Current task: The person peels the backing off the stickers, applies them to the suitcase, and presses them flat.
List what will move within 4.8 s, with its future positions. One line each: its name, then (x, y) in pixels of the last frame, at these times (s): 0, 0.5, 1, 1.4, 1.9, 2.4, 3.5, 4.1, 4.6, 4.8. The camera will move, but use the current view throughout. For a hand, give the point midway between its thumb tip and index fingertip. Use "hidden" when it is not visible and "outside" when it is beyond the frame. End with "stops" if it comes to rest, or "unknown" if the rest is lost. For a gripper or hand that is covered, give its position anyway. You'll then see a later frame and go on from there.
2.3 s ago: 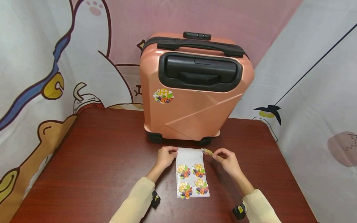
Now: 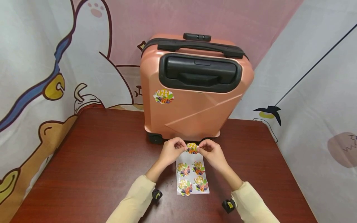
round fruit sticker: (192, 148) (190, 137) (189, 127) (187, 116) (185, 109) (185, 103) (185, 98) stops
left hand: (190, 148) (188, 137) (187, 127) (185, 118) (184, 110) (184, 104) (184, 99) (184, 99) stops
right hand: (202, 150) (198, 139) (196, 128) (195, 117) (194, 109) (194, 105) (194, 99) (194, 99) (197, 99) (198, 100)

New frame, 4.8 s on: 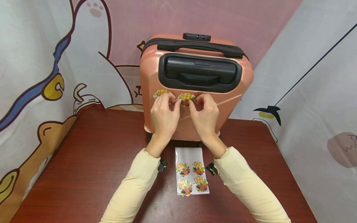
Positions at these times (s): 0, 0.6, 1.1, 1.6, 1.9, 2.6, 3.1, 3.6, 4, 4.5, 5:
right hand: (198, 100) (204, 101) (194, 109) (190, 98) (190, 107) (187, 102) (190, 99) (191, 108) (195, 99) (198, 101) (198, 107)

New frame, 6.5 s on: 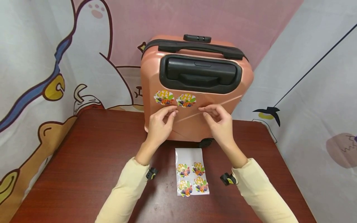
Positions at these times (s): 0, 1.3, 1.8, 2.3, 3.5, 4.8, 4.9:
left hand: (180, 109) (180, 143) (178, 153) (178, 158) (179, 158) stops
right hand: (207, 111) (207, 142) (209, 156) (209, 159) stops

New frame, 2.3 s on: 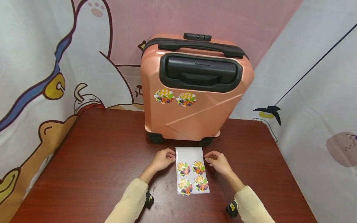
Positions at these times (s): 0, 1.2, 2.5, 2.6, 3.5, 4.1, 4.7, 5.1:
right hand: (210, 158) (209, 158) (209, 159) (209, 159) (211, 154) (200, 156) (194, 160) (193, 160)

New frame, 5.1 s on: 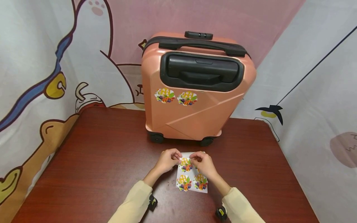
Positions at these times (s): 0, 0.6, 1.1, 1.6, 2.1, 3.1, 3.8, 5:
round fruit sticker: (186, 165) (186, 164) (187, 165) (187, 166) (188, 165) (190, 161) (187, 154) (182, 132)
left hand: (185, 160) (185, 159) (185, 158) (185, 159) (184, 159) (182, 155) (185, 153) (181, 131)
right hand: (194, 160) (194, 161) (195, 162) (196, 163) (198, 163) (200, 160) (198, 154) (193, 133)

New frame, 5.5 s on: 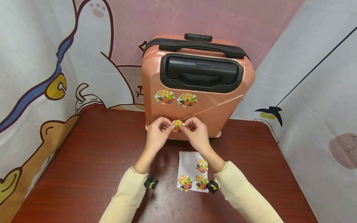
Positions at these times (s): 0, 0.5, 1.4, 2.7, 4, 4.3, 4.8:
round fruit sticker: (178, 126) (172, 121) (165, 116) (161, 111) stops
left hand: (176, 126) (171, 121) (164, 117) (161, 112) (160, 110) stops
right hand: (187, 127) (181, 122) (173, 118) (170, 112) stops

